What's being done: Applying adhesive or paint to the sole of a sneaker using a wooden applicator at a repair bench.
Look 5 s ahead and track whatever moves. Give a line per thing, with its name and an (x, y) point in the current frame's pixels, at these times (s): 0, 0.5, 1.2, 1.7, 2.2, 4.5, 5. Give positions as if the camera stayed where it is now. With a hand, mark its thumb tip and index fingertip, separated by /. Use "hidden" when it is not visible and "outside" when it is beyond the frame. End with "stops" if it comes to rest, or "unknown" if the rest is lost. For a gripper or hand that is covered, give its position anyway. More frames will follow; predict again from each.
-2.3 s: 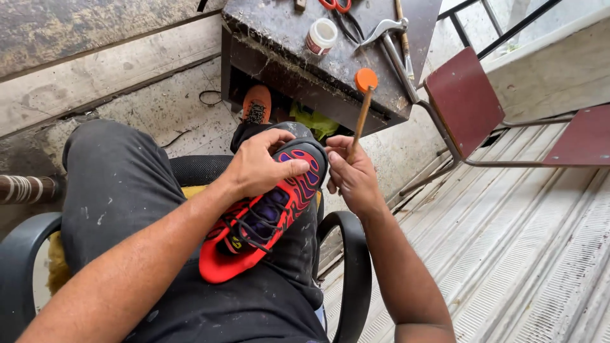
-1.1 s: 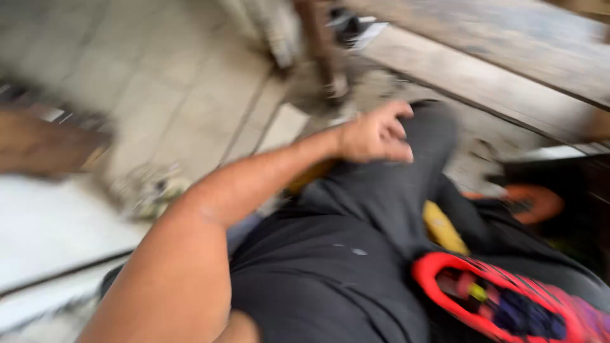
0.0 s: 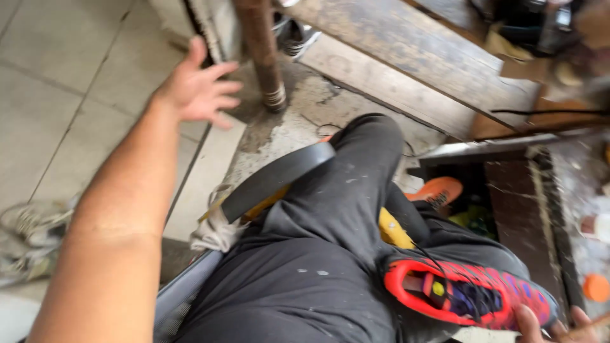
red and purple patterned sneaker: (471, 294) (444, 293) (440, 285) (492, 274) (473, 271) (473, 243) (484, 252)
thin wooden-handled glue brush: hidden (560, 328) (513, 336) (532, 298) (525, 296) (494, 260) (507, 272)
left hand: (196, 44)/(237, 67) outside outside unknown
right hand: (518, 305)/(569, 305) (504, 311)/(555, 315) (482, 309)/(529, 317) (505, 291)/(550, 288) (495, 287)/(546, 289) (487, 259)/(517, 265) (506, 278)/(530, 274)

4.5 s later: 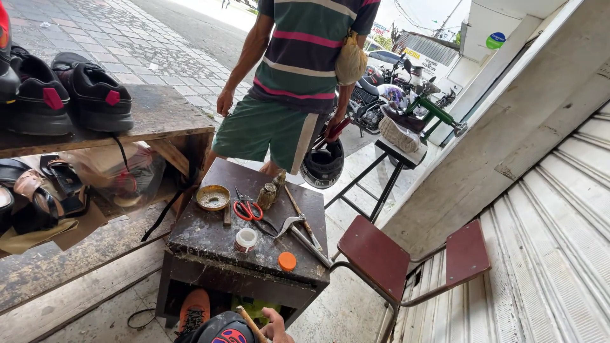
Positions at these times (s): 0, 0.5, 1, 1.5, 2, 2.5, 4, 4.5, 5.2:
red and purple patterned sneaker: (229, 337) (229, 342) outside outside outside outside outside outside outside
thin wooden-handled glue brush: (252, 325) (255, 329) (262, 328) (257, 338) (269, 338) (297, 327) (268, 223) (283, 224) (319, 279)
right hand: (246, 334)/(266, 305) (255, 337)/(266, 307) outside/(270, 312) outside/(267, 316) outside/(271, 317) outside/(288, 308) (252, 235)/(250, 233) (260, 232)/(263, 228) (304, 270)/(298, 276)

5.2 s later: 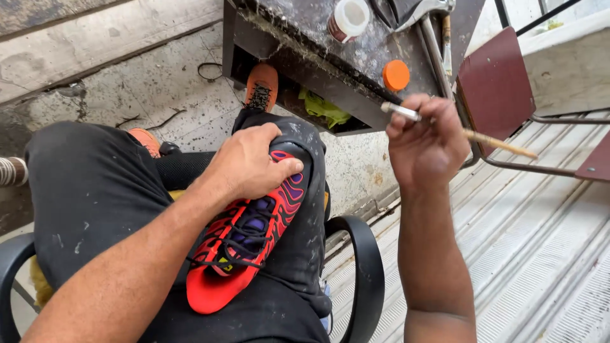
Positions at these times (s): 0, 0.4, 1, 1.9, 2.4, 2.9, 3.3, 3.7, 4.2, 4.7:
red and purple patterned sneaker: (251, 227) (255, 227) (255, 231) (256, 232) (255, 231) (246, 241) (237, 258) (238, 260) (230, 254) (239, 267)
thin wooden-handled glue brush: (459, 131) (405, 200) (375, 203) (377, 202) (406, 182) (342, 139) (320, 158) (284, 154) (308, 157) (283, 155)
left hand: (295, 162)/(281, 141) (303, 160)/(283, 137) (304, 161)/(282, 138) (305, 162)/(283, 140) (306, 164)/(288, 136) (304, 202)/(299, 162) (296, 212)/(289, 172) (298, 217)/(293, 179) (283, 206)/(276, 169) (301, 224)/(295, 186)
right hand: (440, 107)/(425, 113) (338, 172)/(352, 172) (322, 164)/(326, 171) (322, 162)/(324, 171) (338, 178)/(344, 181) (329, 166)/(303, 162) (302, 183)/(291, 192) (299, 185)/(299, 194) (297, 184)/(280, 185) (291, 186)/(302, 202)

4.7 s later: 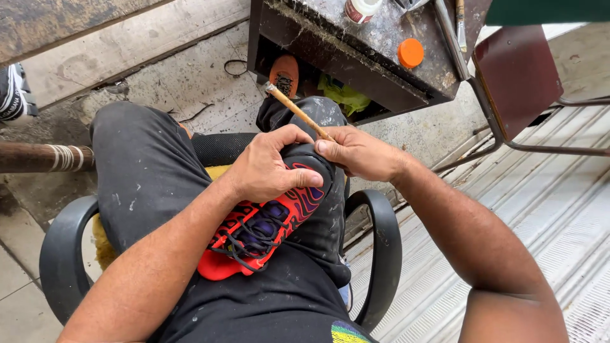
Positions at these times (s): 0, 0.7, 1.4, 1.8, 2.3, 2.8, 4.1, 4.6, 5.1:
red and purple patterned sneaker: (266, 216) (275, 205) (272, 204) (274, 208) (289, 210) (285, 215) (281, 191) stops
thin wooden-handled glue brush: (303, 116) (394, 187) (364, 229) (381, 137) (356, 115) (339, 110) (432, 170) (396, 156) (393, 151)
left hand: (321, 179)/(314, 147) (325, 183)/(319, 142) (324, 176)/(318, 140) (331, 175)/(323, 141) (339, 164)/(339, 129) (337, 167)/(340, 130) (318, 130)/(314, 109) stops
right hand: (311, 144)/(321, 160) (374, 178)/(374, 184) (377, 210)/(381, 214) (373, 165)/(356, 157) (351, 145)/(341, 161) (337, 136)/(351, 156) (377, 152)/(379, 154) (345, 133)/(345, 138) (342, 127)/(342, 135)

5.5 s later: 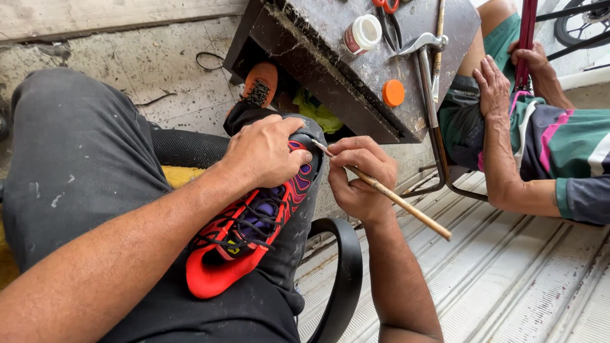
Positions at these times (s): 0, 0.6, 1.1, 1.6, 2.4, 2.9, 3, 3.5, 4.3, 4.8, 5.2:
red and purple patterned sneaker: (254, 213) (253, 213) (253, 212) (253, 215) (252, 202) (247, 203) (247, 204) (250, 202) (253, 197) (251, 200) (249, 201)
thin wooden-handled glue brush: (380, 188) (392, 184) (391, 181) (390, 184) (431, 157) (487, 165) (491, 150) (422, 26) (420, 48) (419, 210) (363, 217)
left hand: (306, 154)/(303, 128) (305, 154)/(302, 127) (306, 155)/(302, 127) (305, 155)/(302, 126) (313, 172)/(285, 113) (296, 172)/(281, 125) (296, 171)/(281, 123) stops
right hand: (334, 155)/(334, 166) (335, 155)/(338, 164) (336, 159)/(337, 169) (336, 161)/(337, 170) (375, 158)/(385, 155) (427, 161)/(425, 159) (451, 134)/(448, 131) (390, 33)/(391, 23) (407, 40)/(410, 44) (370, 187)/(383, 184) (325, 178)/(331, 180)

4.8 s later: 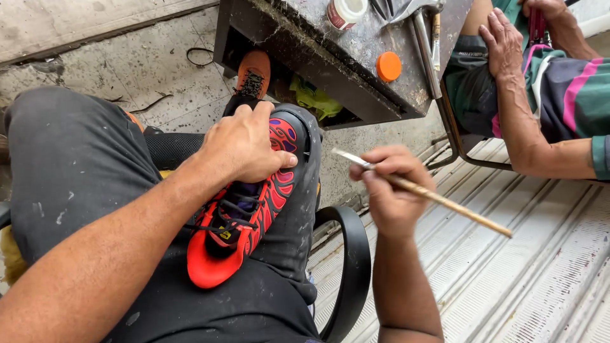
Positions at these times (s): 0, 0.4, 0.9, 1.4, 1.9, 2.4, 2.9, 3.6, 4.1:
thin wooden-handled glue brush: (421, 191) (362, 204) (358, 199) (361, 206) (353, 211) (345, 218) (417, 211) outside (428, 2)
right hand: (367, 172)/(381, 168) (319, 167)/(324, 169) (321, 160)/(320, 166) (318, 171)/(319, 180) (318, 171)/(316, 178) (316, 173)/(312, 180) (348, 178)/(352, 185) outside outside

